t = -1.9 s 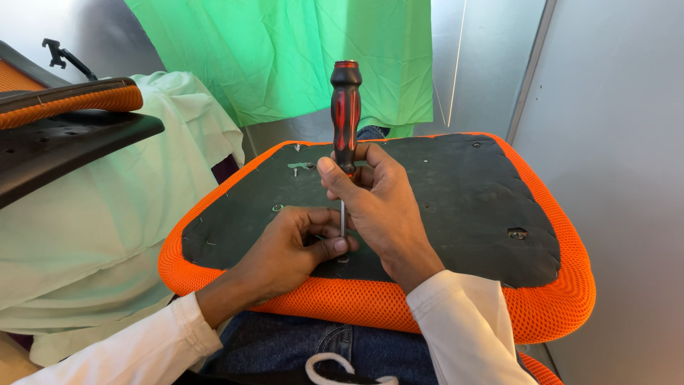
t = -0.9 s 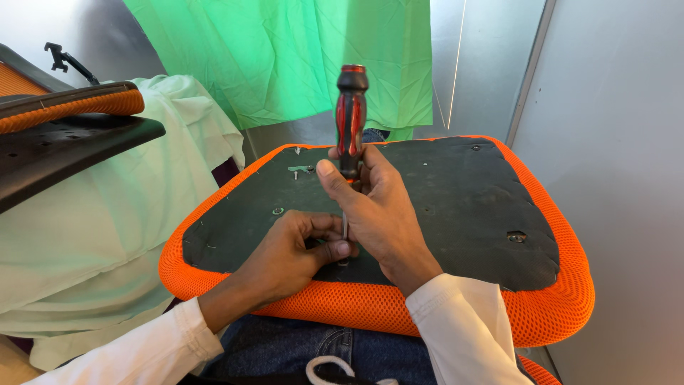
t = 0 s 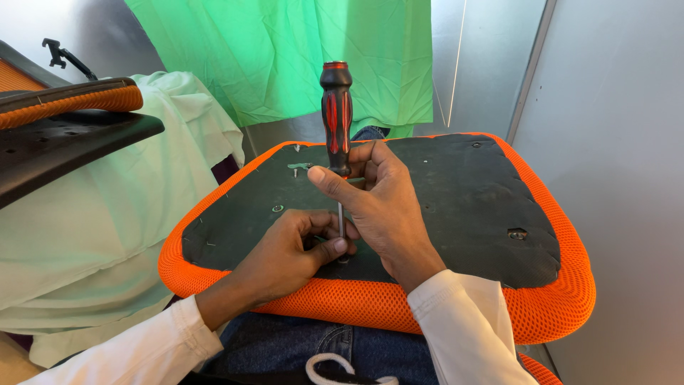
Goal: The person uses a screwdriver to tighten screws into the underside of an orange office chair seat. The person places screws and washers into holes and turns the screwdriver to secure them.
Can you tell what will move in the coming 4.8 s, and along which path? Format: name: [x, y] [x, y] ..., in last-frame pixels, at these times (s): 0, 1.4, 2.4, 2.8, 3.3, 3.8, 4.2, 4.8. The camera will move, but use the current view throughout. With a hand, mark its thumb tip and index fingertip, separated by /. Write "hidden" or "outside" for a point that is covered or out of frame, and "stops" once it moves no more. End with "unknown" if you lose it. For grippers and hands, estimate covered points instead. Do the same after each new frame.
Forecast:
red and black screwdriver: [338, 148] [327, 149] [348, 147] [345, 148] [337, 149] [350, 138] [349, 169] [345, 186]
left hand: [348, 246]/[355, 243] [346, 247]/[351, 248] [344, 244]/[360, 237] [355, 244]/[356, 239] [350, 241]/[356, 237] [327, 214]/[344, 213] [301, 206]/[310, 193] [302, 216]/[296, 193]
right hand: [316, 170]/[339, 169] [313, 172]/[336, 154] [342, 154]/[340, 137] [337, 163]/[339, 138] [319, 167]/[338, 130] [332, 150]/[350, 132] [339, 167]/[356, 169] [337, 193]/[356, 178]

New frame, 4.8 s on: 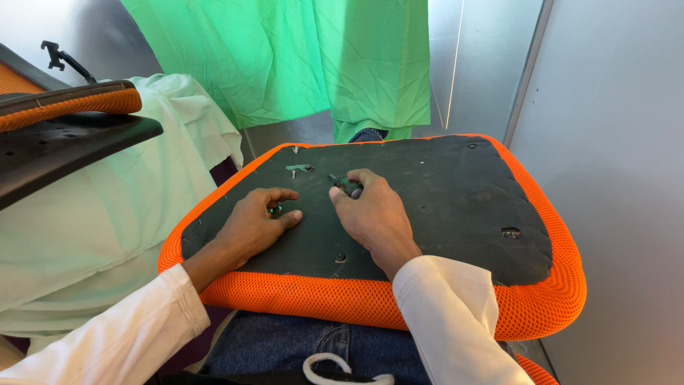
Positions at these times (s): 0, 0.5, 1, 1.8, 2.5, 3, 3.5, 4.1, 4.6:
red and black screwdriver: [344, 187] [331, 187] [325, 188] [324, 178] [322, 177] [317, 186] [320, 192] [334, 147] [348, 161]
small silver screw: [293, 174] [293, 174] [293, 174] [285, 177] [281, 180] [277, 192] hidden hidden hidden
left hand: [302, 217]/[296, 194] [301, 217]/[293, 195] [300, 217]/[296, 199] [262, 199]/[259, 178] [271, 206]/[255, 171] [275, 206]/[268, 177] [277, 208]/[285, 191] [267, 202]/[272, 192] [259, 208]/[262, 201]
right hand: [336, 193]/[355, 179] [326, 210]/[335, 190] [323, 208]/[327, 178] [345, 192]/[331, 170] [343, 190]/[328, 170] [344, 191]/[326, 178] [342, 196]/[320, 183] [345, 117]/[350, 122] [374, 128]/[381, 139]

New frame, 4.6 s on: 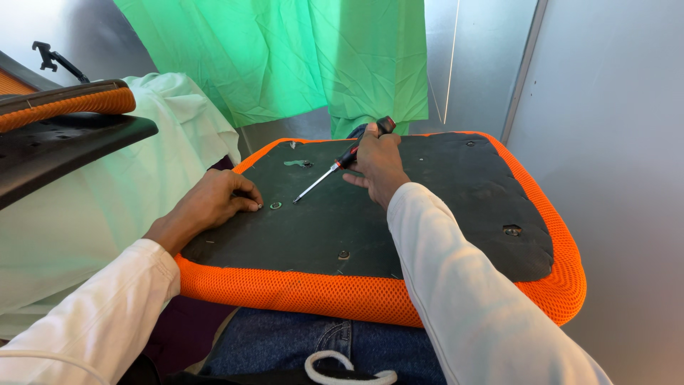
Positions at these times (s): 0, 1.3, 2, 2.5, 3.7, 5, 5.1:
red and black screwdriver: [345, 159] [342, 162] [340, 162] [388, 148] [527, 196] [504, 155] [488, 151]
small silver screw: hidden [269, 194] [276, 193] [272, 190] [262, 182] [322, 210] [323, 211]
left hand: [256, 207]/[259, 200] [271, 197]/[274, 190] [278, 205]/[282, 189] [276, 200]/[278, 186] [268, 185]/[269, 182] [329, 218]/[320, 225] [329, 219]/[320, 226]
right hand: [371, 126]/[378, 137] [365, 130]/[371, 143] [364, 130]/[366, 143] [425, 93]/[400, 116] [522, 140]/[511, 162] [500, 123]/[563, 110] [482, 116]/[543, 99]

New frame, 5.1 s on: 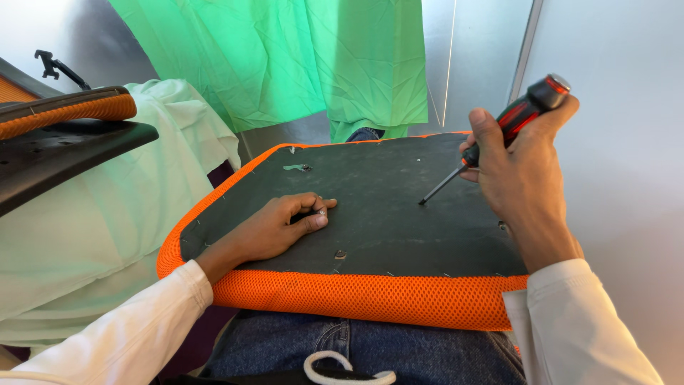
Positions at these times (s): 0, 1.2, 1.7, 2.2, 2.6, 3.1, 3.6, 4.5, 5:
red and black screwdriver: [483, 149] [424, 121] [482, 117] [504, 135] [458, 168] [458, 170] [471, 164] [480, 171] [469, 181]
orange chair seat: [370, 219] [370, 219] [369, 218] [365, 216] [360, 216] [361, 218] [359, 218] [357, 219] [343, 227]
small silver screw: [320, 212] [323, 212] hidden hidden hidden hidden [419, 202] [381, 190] [371, 201]
left hand: [326, 220]/[317, 226] [329, 219]/[322, 225] [378, 211]/[376, 213] [434, 209]/[438, 205] [431, 210]/[431, 207] [425, 211]/[422, 214] [429, 207]/[423, 200] [386, 195]/[382, 195] [377, 209]/[382, 203]
right hand: [476, 114]/[537, 97] [411, 165]/[421, 152] [461, 152]/[469, 149] [472, 166]/[501, 164] [477, 174]/[470, 180] [477, 173]/[470, 171] [493, 170]/[490, 166] [493, 183]/[499, 188] [479, 192]/[492, 196]

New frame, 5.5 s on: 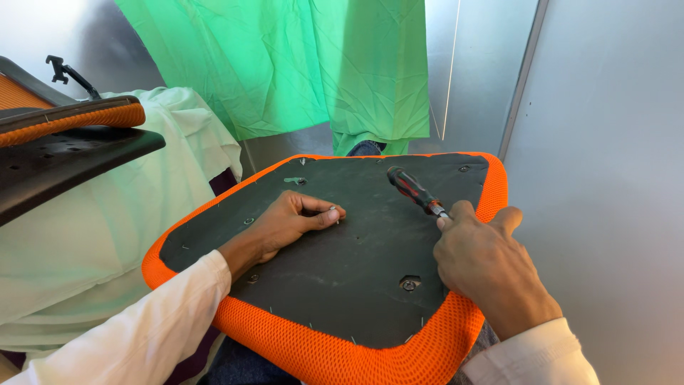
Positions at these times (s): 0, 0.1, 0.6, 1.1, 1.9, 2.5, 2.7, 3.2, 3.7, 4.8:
red and black screwdriver: [430, 204] [428, 203] [427, 212] [427, 208] [404, 143] [408, 136] [394, 135] [368, 141] stops
small silver screw: [336, 215] [334, 216] [343, 221] [352, 225] [357, 227] stops
left hand: [338, 214]/[344, 215] [337, 216]/[345, 215] [347, 232]/[350, 215] [357, 235]/[357, 226] [360, 232]/[362, 224] [362, 239]/[364, 224] stops
right hand: [433, 224]/[452, 228] [447, 224]/[460, 230] [442, 226]/[456, 235] [442, 223]/[459, 231] [408, 156]/[403, 170] [381, 173]/[377, 178] [370, 178]/[367, 181] [363, 187]/[360, 190] [360, 185]/[359, 185] [361, 190]/[360, 189]

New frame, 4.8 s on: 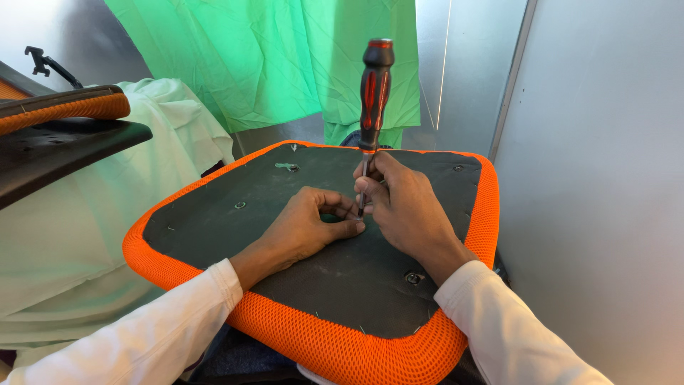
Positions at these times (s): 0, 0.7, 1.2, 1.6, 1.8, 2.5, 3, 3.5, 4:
red and black screwdriver: [370, 130] [352, 133] [361, 141] [367, 138] [368, 135] [365, 134] [346, 140] [342, 141] [357, 143]
right hand: [360, 181]/[359, 180] [348, 194]/[357, 183] [347, 196]/[356, 183] [354, 188]/[359, 178] [357, 189]/[363, 183] [358, 181]/[359, 178] [349, 186]/[351, 184] [338, 193]/[353, 184] [345, 192]/[363, 191]

